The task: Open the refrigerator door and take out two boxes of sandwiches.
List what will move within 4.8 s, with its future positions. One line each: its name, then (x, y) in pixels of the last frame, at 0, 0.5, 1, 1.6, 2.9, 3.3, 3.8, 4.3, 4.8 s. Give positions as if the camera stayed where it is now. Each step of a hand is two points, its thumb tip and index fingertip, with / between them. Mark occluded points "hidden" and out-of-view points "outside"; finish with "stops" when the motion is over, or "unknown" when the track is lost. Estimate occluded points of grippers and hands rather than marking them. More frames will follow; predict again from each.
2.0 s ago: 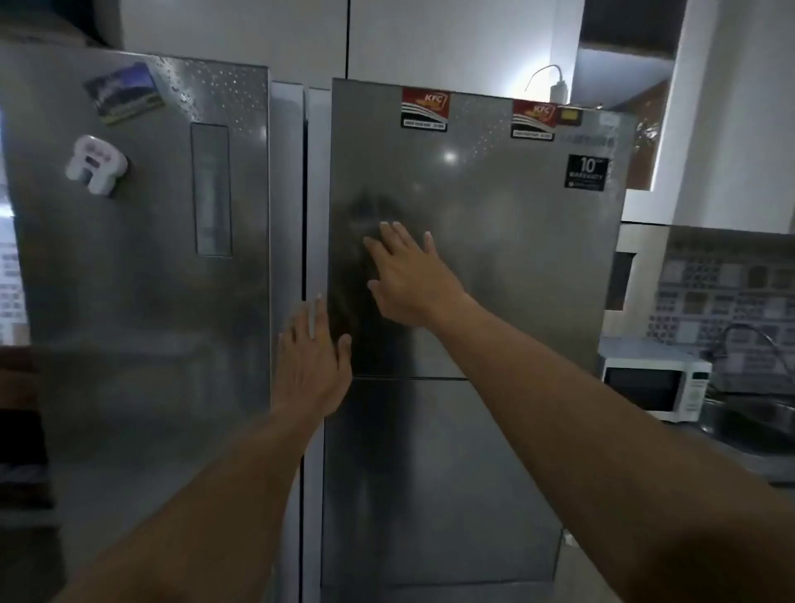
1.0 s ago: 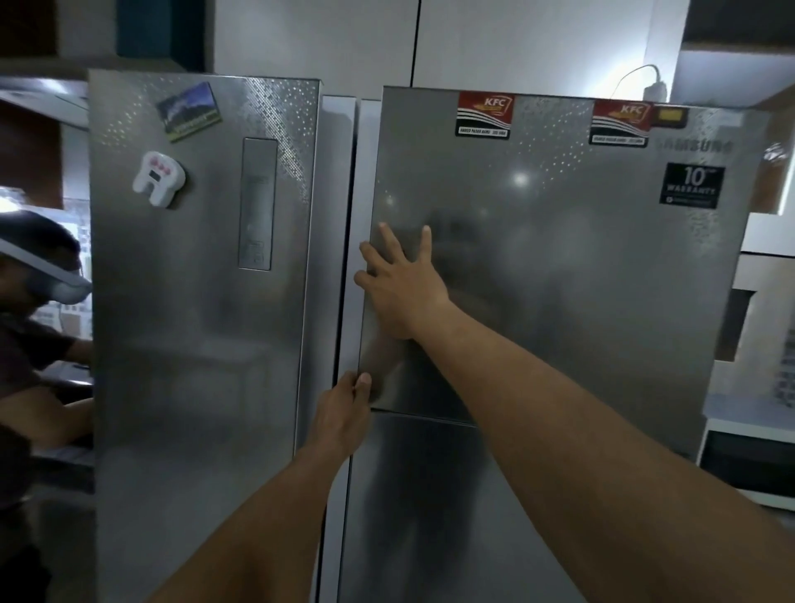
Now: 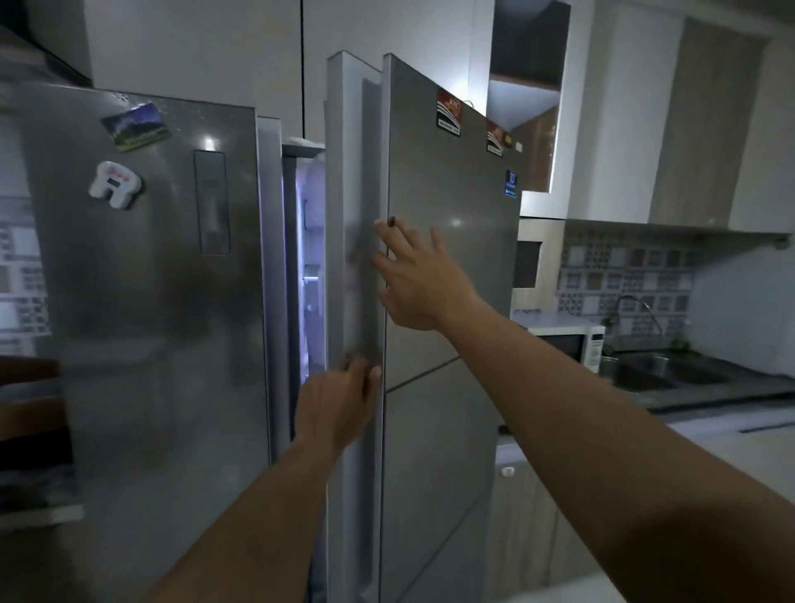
steel refrigerator door with KFC magnets: (435, 373) (460, 428) (540, 419) (562, 423) (621, 375) stops
left hand: (374, 368)/(362, 382) (457, 398)/(448, 356) (486, 397)/(469, 344) (566, 411)/(549, 355) (639, 358)/(619, 316) (650, 354)/(627, 316) (645, 352)/(627, 314) (656, 349)/(637, 313) (536, 347)/(521, 311)
right hand: (379, 287)/(375, 252) (479, 277)/(499, 227) (606, 327)/(657, 237) (642, 373)/(674, 338) (719, 351)/(765, 315) (716, 344)/(751, 312) (712, 341)/(745, 308) (719, 343)/(750, 306) (598, 342)/(606, 304)

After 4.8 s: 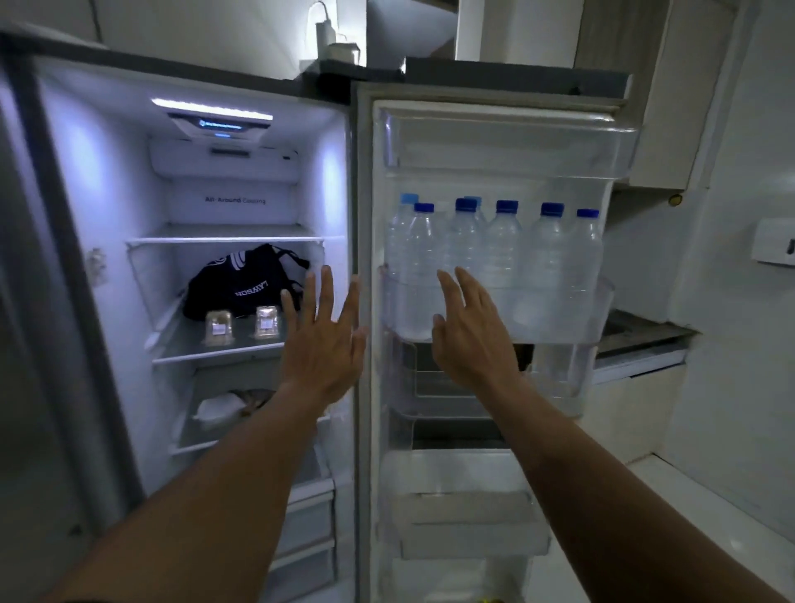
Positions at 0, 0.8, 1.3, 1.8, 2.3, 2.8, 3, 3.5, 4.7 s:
boxed triangular sandwich: (219, 327) (219, 327) (219, 327) (215, 321) (214, 320) (207, 306) (202, 308) (205, 313) (683, 371)
boxed triangular sandwich: (267, 322) (267, 322) (267, 322) (264, 316) (266, 314) (267, 302) (265, 307) (300, 322) outside
left hand: (363, 323)/(349, 278) (209, 323)/(200, 295) (222, 318)/(210, 301) (231, 329)/(212, 312) (231, 330)/(211, 311) (223, 319)/(200, 290) (219, 323)/(195, 290) (231, 336)/(201, 286) (719, 415)/(682, 329)
right hand: (433, 314)/(445, 266) (269, 309)/(278, 286) (255, 314)/(271, 296) (247, 328)/(272, 299) (252, 327)/(273, 297) (256, 319)/(277, 282) (255, 326)/(279, 285) (275, 348)/(318, 289) outside

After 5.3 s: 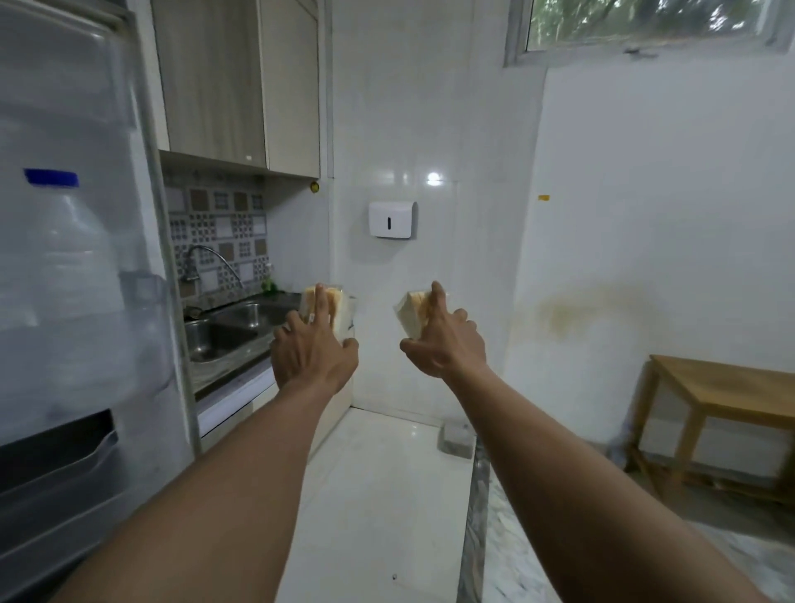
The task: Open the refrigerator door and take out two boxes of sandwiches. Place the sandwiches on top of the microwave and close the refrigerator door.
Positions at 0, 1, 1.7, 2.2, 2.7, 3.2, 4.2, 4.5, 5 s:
steel refrigerator door with KFC magnets: (81, 373) (81, 373) (81, 373) (81, 373) (81, 373) (81, 373) (81, 373) (81, 373) (59, 342)
boxed triangular sandwich: (327, 311) (257, 276) (174, 263) (120, 266) (66, 275) (50, 283) (138, 253) (138, 253) hidden
boxed triangular sandwich: (417, 315) (318, 267) (224, 257) (164, 258) (113, 268) (96, 273) (121, 269) (121, 269) hidden
left hand: (351, 331)/(315, 280) (278, 283)/(251, 259) (188, 275)/(163, 252) (130, 279)/(102, 258) (80, 285)/(47, 267) (68, 294)/(37, 273) (69, 240)/(48, 229) (78, 242)/(53, 222) (88, 246)/(68, 205)
right hand: (408, 341)/(440, 281) (308, 282)/(319, 248) (215, 272)/(223, 243) (155, 272)/(160, 247) (106, 283)/(111, 258) (90, 285)/(96, 265) (81, 247)/(74, 233) (81, 238)/(61, 219) (52, 239)/(10, 211)

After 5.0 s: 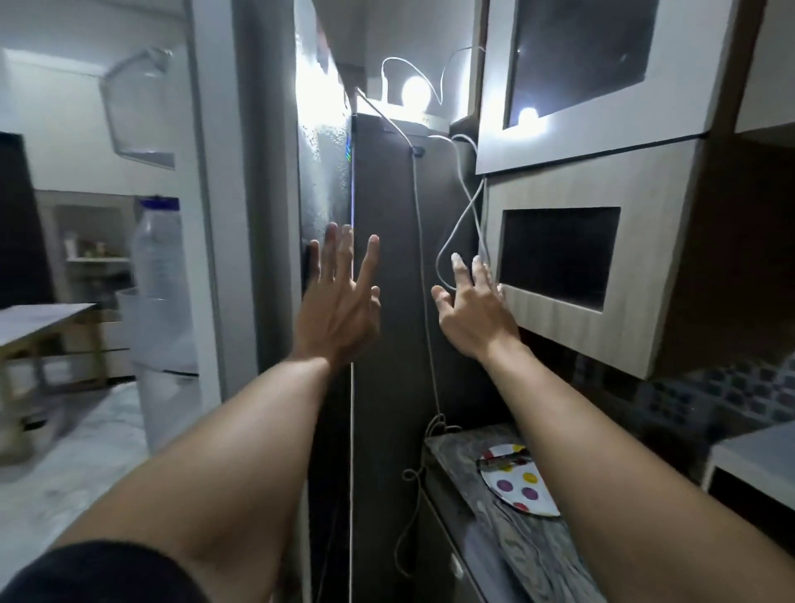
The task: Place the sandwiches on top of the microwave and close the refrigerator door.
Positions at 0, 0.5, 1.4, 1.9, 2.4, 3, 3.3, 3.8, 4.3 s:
steel refrigerator door with KFC magnets: (280, 342) (303, 328) (246, 309) (231, 297) (232, 286) (229, 278) (231, 275) (259, 277) (282, 268)
left hand: (374, 291)/(375, 239) (312, 279)/(316, 228) (164, 257)/(146, 210) (144, 244)/(128, 208) (158, 235)/(147, 203) (189, 232)/(177, 204) (208, 230)/(198, 205) (250, 235)/(243, 213) (283, 238)/(283, 219)
right hand: (439, 287)/(458, 252) (340, 264)/(348, 233) (215, 260)/(234, 216) (200, 238)/(218, 208) (204, 231)/(219, 202) (221, 232)/(229, 204) (234, 230)/(245, 204) (263, 232)/(275, 207) (293, 236)/(298, 211)

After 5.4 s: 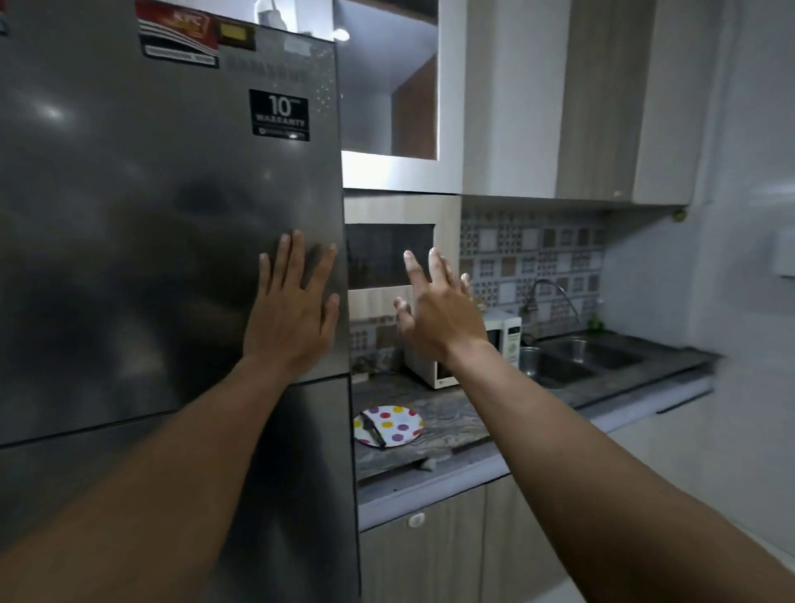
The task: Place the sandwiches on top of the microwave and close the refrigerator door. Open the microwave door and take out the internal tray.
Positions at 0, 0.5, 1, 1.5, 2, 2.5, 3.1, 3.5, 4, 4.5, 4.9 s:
left hand: (333, 296)/(327, 245) (488, 290)/(484, 249) (555, 292)/(548, 264) (539, 291)/(530, 272) (524, 302)/(515, 287) (507, 317)/(501, 318) (504, 330)/(506, 336) (506, 334)/(505, 344) stops
right hand: (401, 298)/(411, 250) (545, 290)/(556, 252) (594, 295)/(600, 268) (565, 288)/(569, 268) (539, 297)/(540, 283) (513, 310)/(508, 301) (511, 315)/(502, 308) stops

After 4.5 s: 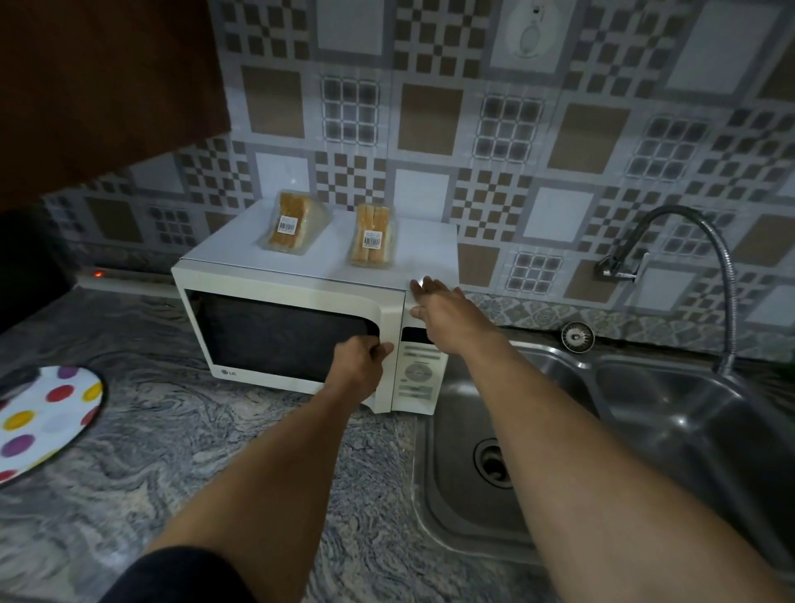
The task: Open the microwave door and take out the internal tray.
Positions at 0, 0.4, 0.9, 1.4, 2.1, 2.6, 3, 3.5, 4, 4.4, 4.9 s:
boxed triangular sandwich: (293, 223) (293, 223) (293, 223) (293, 223) (293, 223) (293, 223) (293, 223) (300, 219) (290, 227) (252, 281) (241, 404)
boxed triangular sandwich: (373, 236) (373, 236) (373, 236) (373, 236) (373, 236) (373, 236) (373, 236) (372, 227) (370, 235) (343, 293) (332, 428)
white microwave door with dark window: (289, 338) (288, 342) (275, 364) (269, 387) (191, 433) (168, 366) stops
left hand: (388, 341)/(381, 364) (388, 350)/(377, 371) (321, 347)/(329, 370) (293, 320)/(250, 317) (166, 326)/(137, 293) (187, 293)/(164, 265) (282, 243)/(251, 197) (315, 242)/(281, 186) (305, 251)/(268, 200) (267, 316)/(213, 248) (253, 448)/(200, 378)
right hand: (427, 310)/(415, 273) (428, 307)/(416, 273) (414, 311)/(414, 289) (338, 297)/(344, 288) (287, 306)/(297, 265) (281, 293)/(298, 258) (336, 240)/(371, 204) (344, 246)/(391, 199) (340, 256)/(388, 204) (298, 322)/(367, 259) (292, 461)/(360, 398)

